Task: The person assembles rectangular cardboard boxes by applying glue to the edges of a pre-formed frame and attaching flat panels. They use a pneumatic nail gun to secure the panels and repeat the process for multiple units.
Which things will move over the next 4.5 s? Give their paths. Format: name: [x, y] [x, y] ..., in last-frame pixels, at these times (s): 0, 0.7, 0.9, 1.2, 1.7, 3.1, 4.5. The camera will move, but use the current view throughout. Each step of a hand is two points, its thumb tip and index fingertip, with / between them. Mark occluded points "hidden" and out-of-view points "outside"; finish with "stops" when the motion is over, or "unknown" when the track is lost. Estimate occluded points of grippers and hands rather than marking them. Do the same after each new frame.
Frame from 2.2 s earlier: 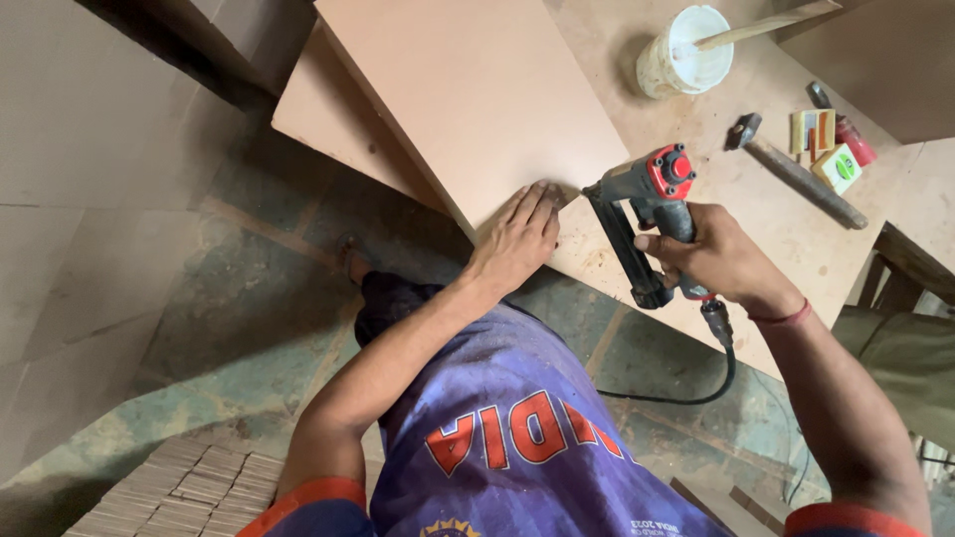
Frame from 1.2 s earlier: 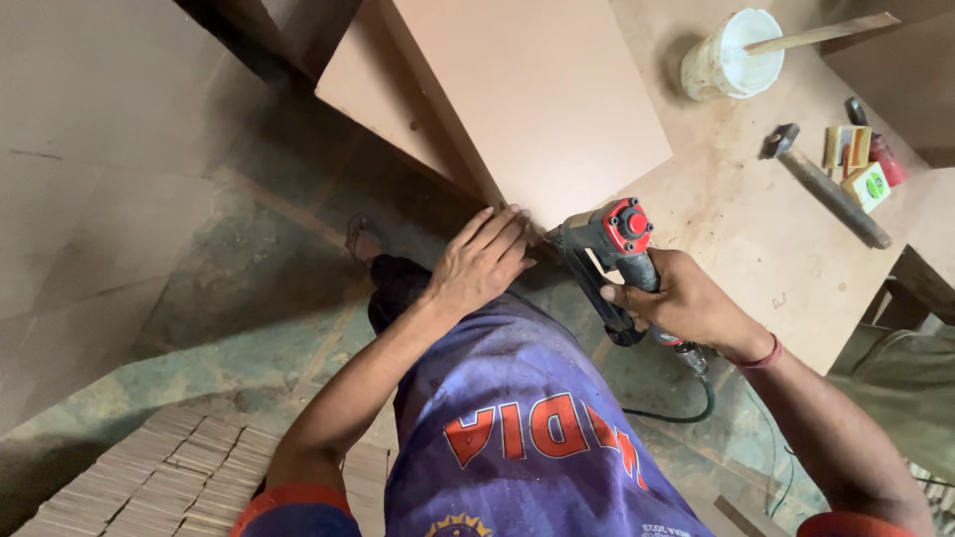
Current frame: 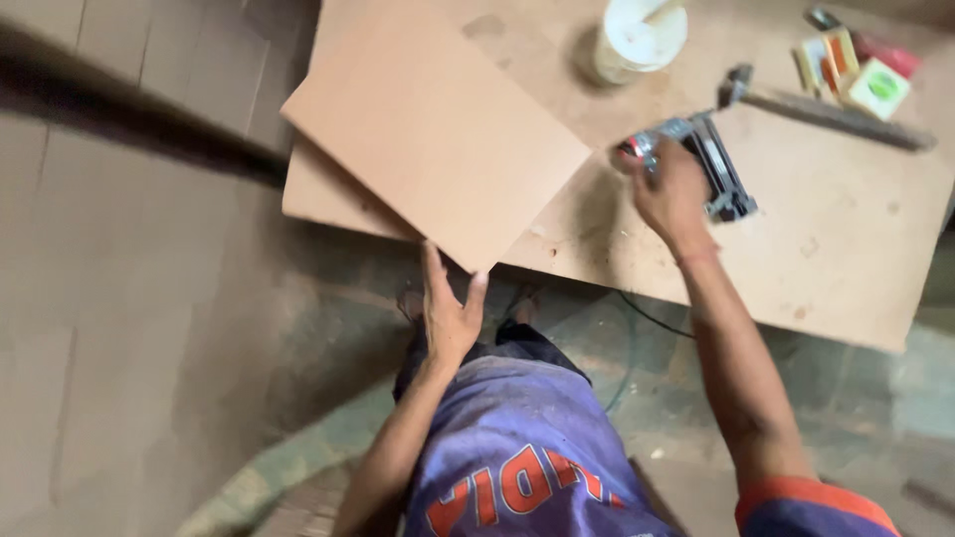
tan rectangular box: [436, 131] [435, 148] [440, 159] [431, 155] [429, 155] [439, 137] [435, 127]
red and grey pneumatic nail gun: [686, 161] [707, 173] [707, 173] [690, 166] [658, 203] [560, 217] [490, 219]
left hand: [480, 277]/[426, 242] [393, 83]/[386, 61] [479, 109]/[475, 70] [527, 237]/[542, 203] [530, 221]/[540, 195] [470, 237]/[474, 212] [429, 244]/[432, 222]
right hand: [626, 165]/[642, 150] [486, 298]/[488, 256] [615, 239]/[655, 202] [648, 207]/[702, 166] [658, 209]/[666, 232] [562, 225]/[583, 256] [503, 231]/[523, 257]

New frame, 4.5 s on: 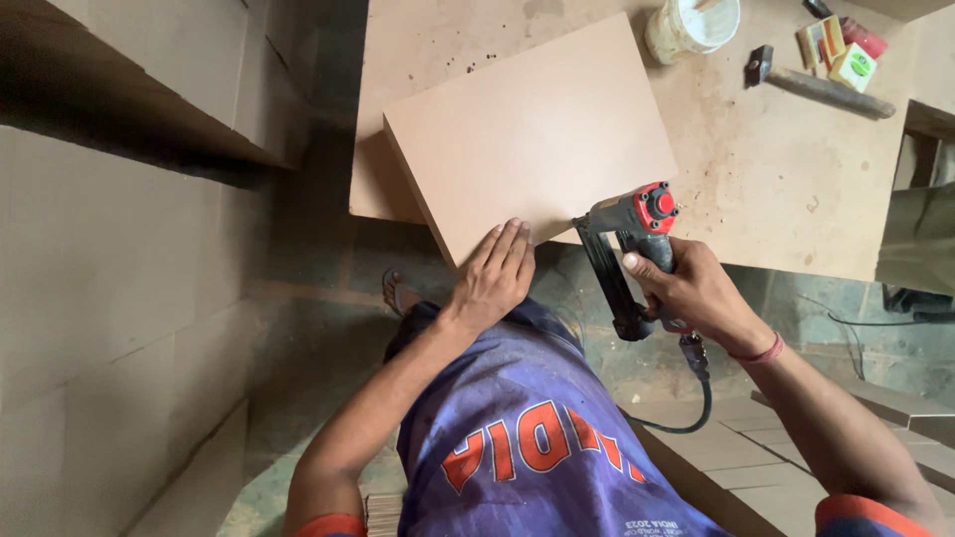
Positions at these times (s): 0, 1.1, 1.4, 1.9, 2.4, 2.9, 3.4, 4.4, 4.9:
tan rectangular box: [530, 142] [532, 128] [539, 130] [543, 130] [541, 131] [540, 133] [516, 113] [498, 132] [515, 135]
red and grey pneumatic nail gun: [633, 251] [589, 263] [572, 276] [557, 287] [609, 257] [718, 231] [709, 246] [748, 181] [746, 212]
left hand: [524, 263]/[526, 240] [480, 270]/[484, 253] [470, 261]/[475, 246] [479, 280]/[481, 247] [486, 268]/[486, 239] [483, 258]/[482, 239] [409, 154]/[386, 107] [624, 211]/[628, 189] [605, 254]/[607, 230]
right hand: [629, 257]/[646, 280] [583, 273]/[612, 294] [569, 288]/[604, 315] [552, 300]/[591, 327] [605, 267]/[622, 292] [711, 232]/[713, 265] [703, 256]/[714, 268] [731, 195]/[764, 211] [732, 227]/[757, 239]

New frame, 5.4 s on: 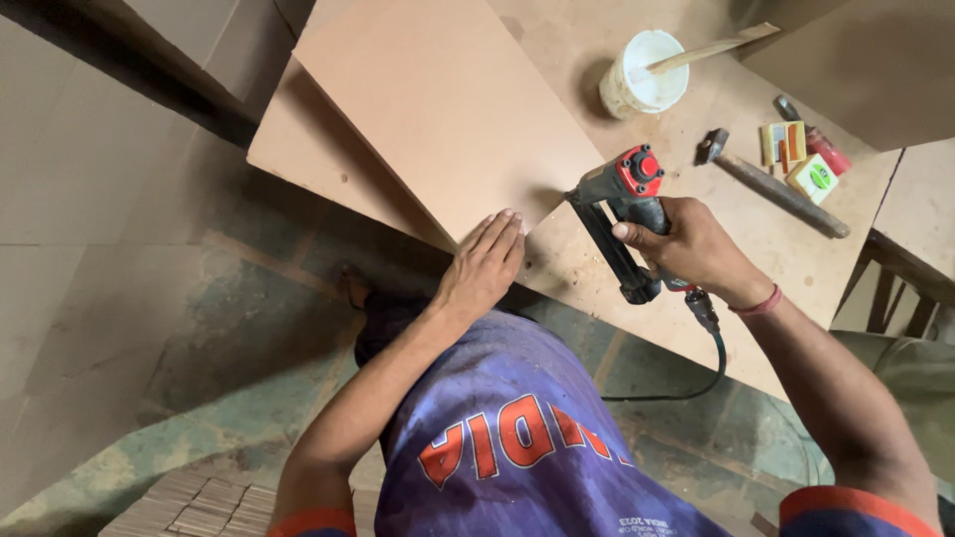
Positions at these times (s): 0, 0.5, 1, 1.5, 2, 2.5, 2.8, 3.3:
tan rectangular box: [448, 104] [456, 98] [446, 102] [465, 107] [460, 110] [457, 99] [462, 100] [431, 147]
red and grey pneumatic nail gun: [628, 216] [606, 235] [591, 235] [577, 264] [601, 265] [664, 213] [671, 215] [686, 196]
left hand: [510, 256]/[517, 230] [499, 262]/[505, 240] [495, 261]/[501, 237] [488, 269]/[494, 243] [482, 279]/[490, 243] [492, 239]/[430, 220] [484, 237]/[444, 228] [381, 272]/[381, 257]
right hand: [615, 232]/[644, 248] [598, 254]/[623, 265] [582, 258]/[612, 264] [573, 286]/[599, 286] [597, 282]/[629, 289] [642, 233]/[673, 200] [609, 198]/[636, 170] [546, 234]/[543, 207]

